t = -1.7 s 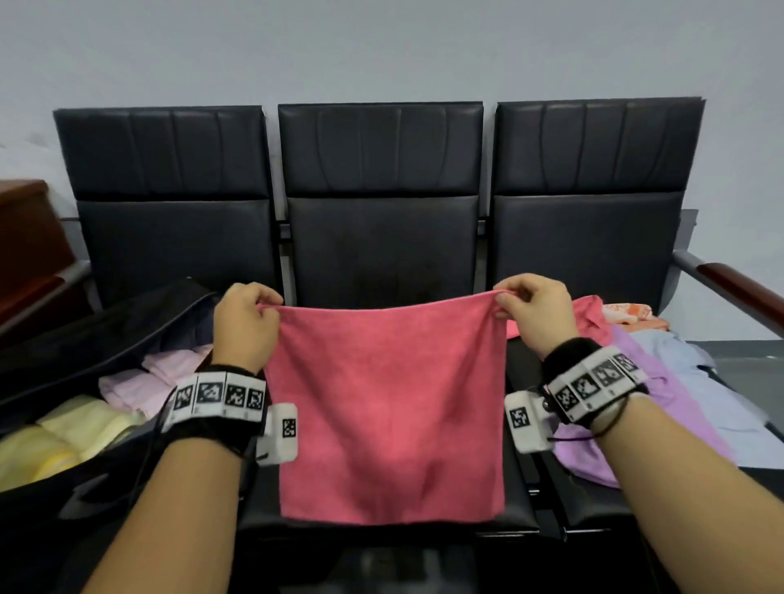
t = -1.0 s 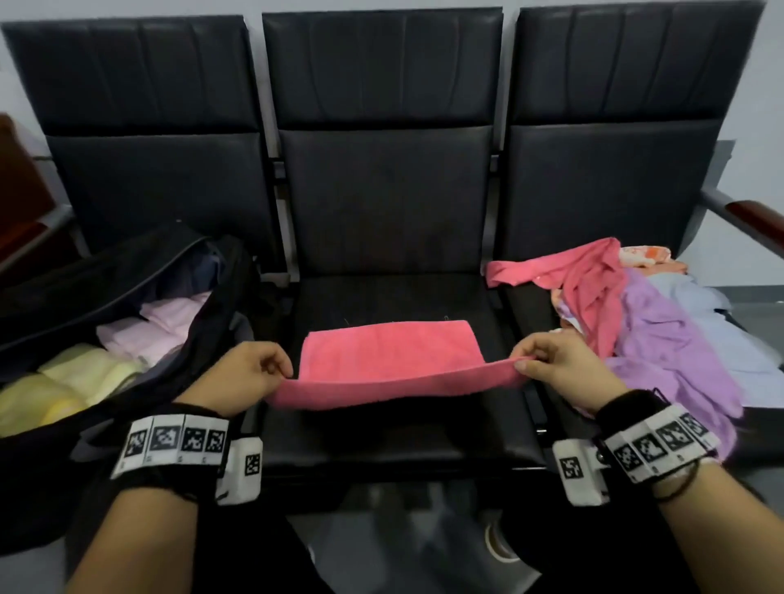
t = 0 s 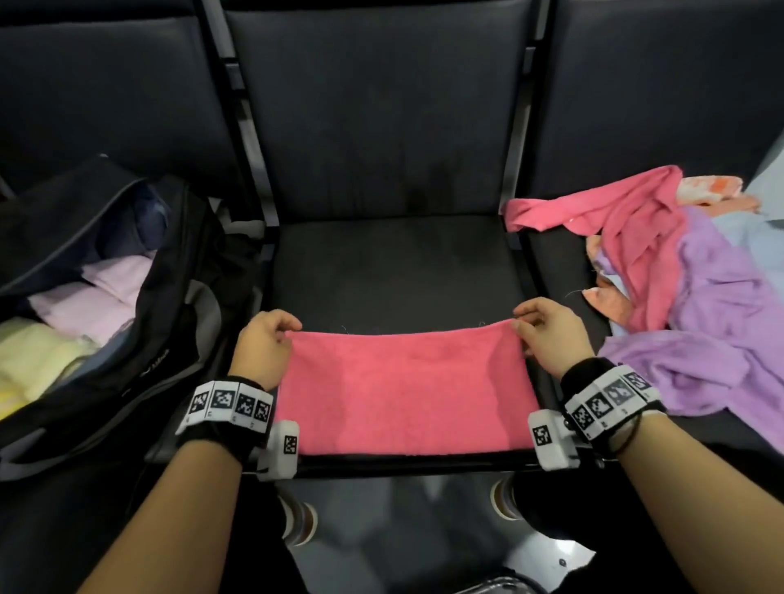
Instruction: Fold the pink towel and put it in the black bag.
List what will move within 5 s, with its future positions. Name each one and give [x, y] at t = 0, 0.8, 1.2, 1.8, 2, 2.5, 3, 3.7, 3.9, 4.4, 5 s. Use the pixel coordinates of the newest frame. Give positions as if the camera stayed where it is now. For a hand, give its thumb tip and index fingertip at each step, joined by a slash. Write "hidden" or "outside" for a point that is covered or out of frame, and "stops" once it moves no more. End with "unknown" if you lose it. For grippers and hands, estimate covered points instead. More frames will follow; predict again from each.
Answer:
pink towel: [404, 392] [431, 392] [371, 405] [371, 398] [364, 396] [369, 390] [366, 381] [388, 391] [391, 389] [389, 388] [382, 395]
left hand: [282, 340]/[300, 330] [309, 400]/[325, 392] [322, 372]/[331, 377] [327, 399]/[342, 367] [308, 406]/[329, 371] [350, 415]/[354, 398] [340, 417]/[358, 410] [336, 401]/[333, 400] [342, 384]/[337, 386] [338, 374]/[330, 375] [361, 403]/[361, 337]
right hand: [514, 325]/[514, 317] [532, 357]/[530, 353] [393, 371]/[378, 349] [401, 409]/[387, 397] [392, 438]/[381, 422] [415, 455]/[386, 432] [420, 433]/[392, 402] [439, 386]/[439, 378] [438, 370]/[441, 364] [426, 368]/[435, 365] [405, 378]/[417, 365]

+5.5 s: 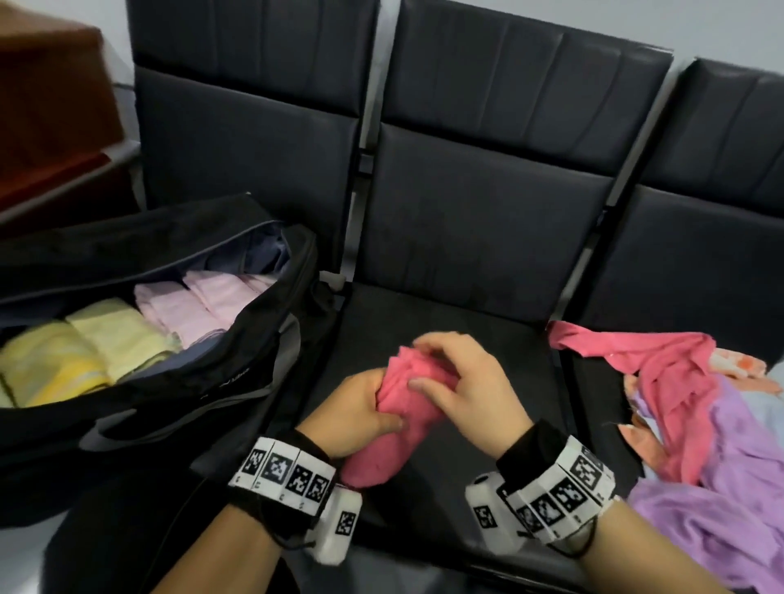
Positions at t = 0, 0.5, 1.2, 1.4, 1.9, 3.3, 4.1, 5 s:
pink towel: [399, 414] [262, 294] [242, 299] [230, 267] [265, 262] hidden hidden [261, 284]
pink towel: [671, 386] [671, 386] [671, 386] [671, 386] [671, 386] [671, 386] [728, 379] [523, 451]
black duffel bag: [147, 343] [147, 343] [83, 346] [87, 304] [120, 289] hidden hidden [161, 441]
left hand: [405, 426]/[412, 399] [265, 299]/[256, 266] [227, 288]/[239, 292] [219, 263]/[231, 260] [259, 264]/[259, 258] [634, 390]/[645, 386] [727, 473]/[720, 443] [472, 372]/[496, 379]
right hand: [412, 384]/[414, 347] [266, 284]/[266, 273] [294, 223]/[295, 223] [294, 182]/[287, 180] [292, 194]/[286, 193] [713, 432]/[707, 407] [746, 429]/[744, 412] [542, 417]/[531, 394]

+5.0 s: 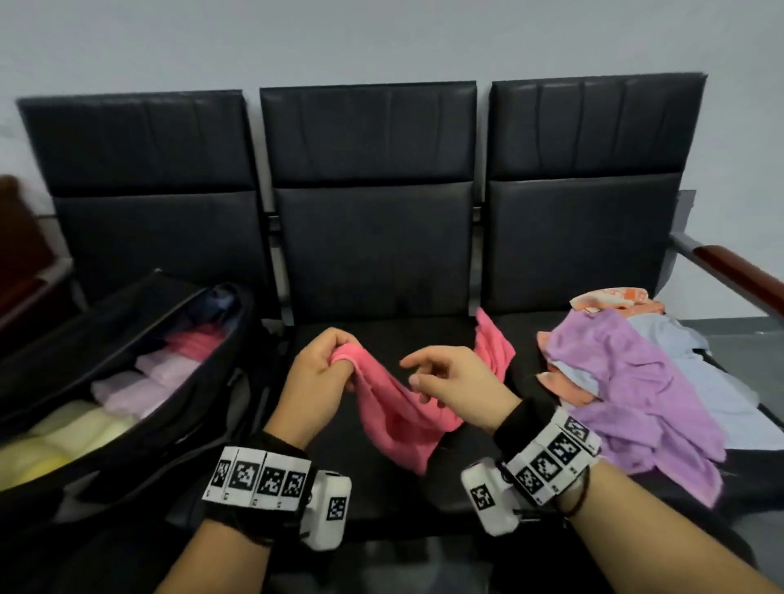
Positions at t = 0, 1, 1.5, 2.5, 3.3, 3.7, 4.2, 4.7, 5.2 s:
pink towel: [410, 410] [375, 422] [378, 423] [368, 431] [348, 416] [348, 415] [330, 446] [327, 454] [308, 430]
left hand: [349, 362]/[360, 361] [335, 431]/[342, 409] [353, 424]/[351, 422] [345, 428]/[333, 431] [186, 372]/[182, 383] [186, 376]/[183, 386] [154, 377]/[151, 385] [265, 407]/[259, 411] [105, 386]/[106, 399]
right hand: [412, 380]/[401, 366] [347, 447]/[344, 412] [349, 449]/[358, 440] [341, 461]/[367, 455] [428, 415]/[434, 419] [457, 390]/[449, 385] [435, 435]/[443, 434] [299, 440]/[297, 430] [403, 418]/[418, 412]

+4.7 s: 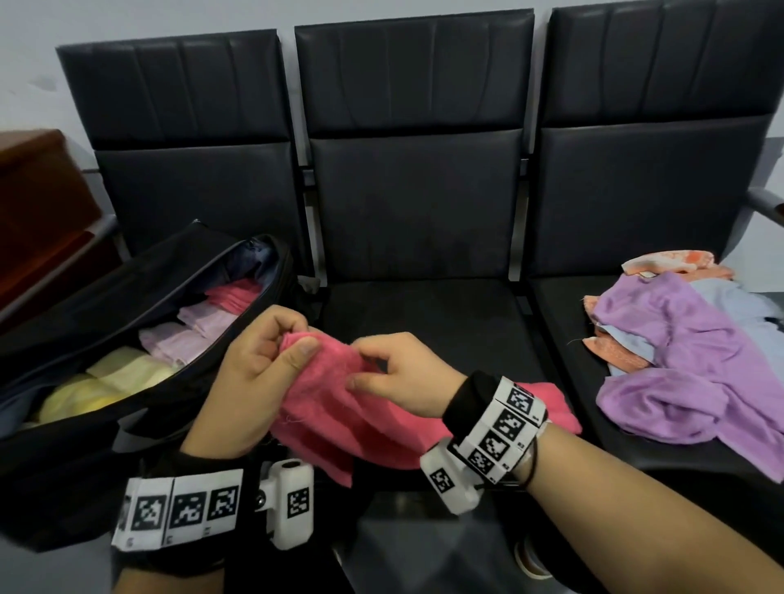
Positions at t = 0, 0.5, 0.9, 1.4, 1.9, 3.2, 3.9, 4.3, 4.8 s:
pink towel: [361, 410] [340, 386] [416, 407] [438, 423] [398, 384] [398, 377] [415, 393] [435, 377] [439, 416]
left hand: [315, 341]/[308, 345] [156, 315]/[158, 328] [375, 362]/[388, 332] [428, 391]/[426, 392] [305, 332]/[310, 320] [270, 338]/[272, 333] [267, 312]/[269, 304] [398, 291]/[402, 280] [428, 350]/[432, 338]
right hand: [345, 381]/[343, 372] [449, 369]/[464, 364] [432, 386]/[434, 376] [432, 404]/[435, 394] [450, 382]/[460, 381] [477, 405]/[480, 387] [546, 358]/[533, 350] [516, 334]/[496, 322] [437, 352]/[435, 359]

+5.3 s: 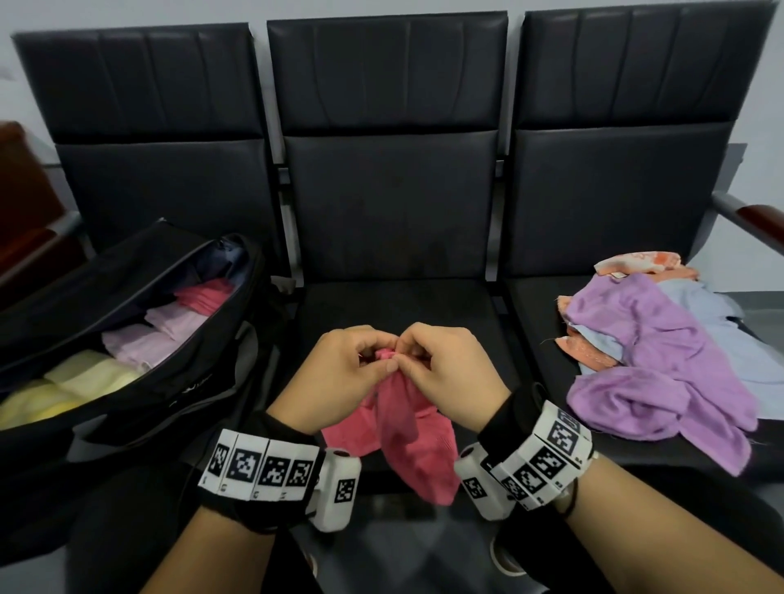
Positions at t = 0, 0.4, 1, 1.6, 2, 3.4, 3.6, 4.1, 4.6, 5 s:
pink towel: [398, 426] [385, 402] [339, 356] [367, 345] [380, 369] [406, 403] [406, 397] [405, 401] [433, 408] [388, 405]
left hand: [395, 363]/[412, 351] [328, 333]/[354, 316] [197, 279]/[215, 255] [158, 267]/[178, 249] [225, 264]/[241, 252] [296, 371]/[308, 362] [302, 358]/[316, 348] [310, 401]/[317, 392] [335, 411]/[347, 413] [343, 396]/[355, 393]
right hand: [393, 357]/[397, 358] [437, 415]/[456, 413] [493, 313]/[495, 314] [532, 256]/[537, 255] [517, 244]/[512, 242] [504, 357]/[501, 353] [496, 345]/[494, 343] [492, 387]/[498, 386] [517, 382]/[518, 382] [409, 372]/[414, 373]

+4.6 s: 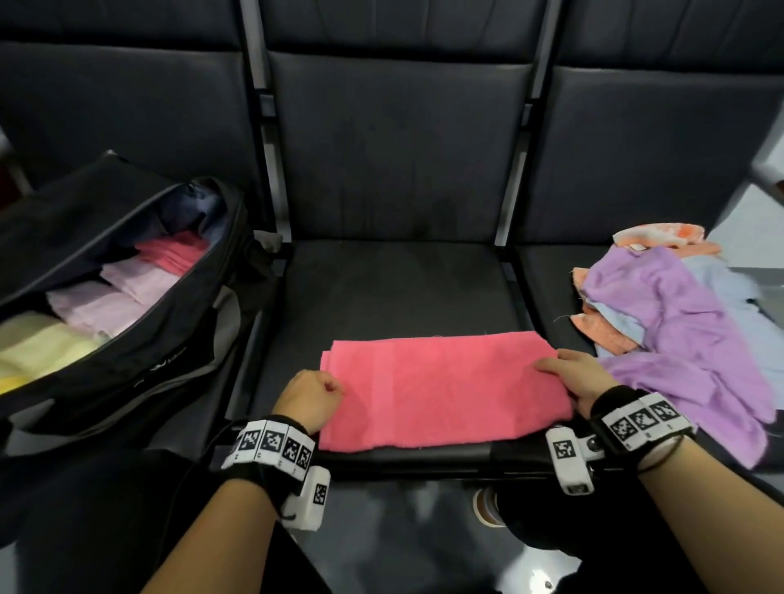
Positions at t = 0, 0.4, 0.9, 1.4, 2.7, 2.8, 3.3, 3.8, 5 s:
pink towel: [441, 391] [393, 390] [378, 389] [379, 391] [405, 402] [405, 401] [402, 396] [406, 407] [176, 298]
left hand: [332, 391]/[345, 394] [342, 376]/[356, 374] [345, 395]/[348, 370] [332, 410]/[321, 363] [359, 404]/[355, 403] [359, 395]/[356, 395] [355, 376]/[346, 372] [355, 395]/[348, 366] [157, 281]/[169, 278]
right hand: [534, 365]/[535, 366] [419, 354]/[424, 355] [407, 398]/[395, 382] [421, 449]/[391, 427] [449, 394]/[450, 386] [447, 387]/[450, 379] [435, 382]/[442, 375] [439, 385]/[449, 377] [182, 291]/[186, 258]

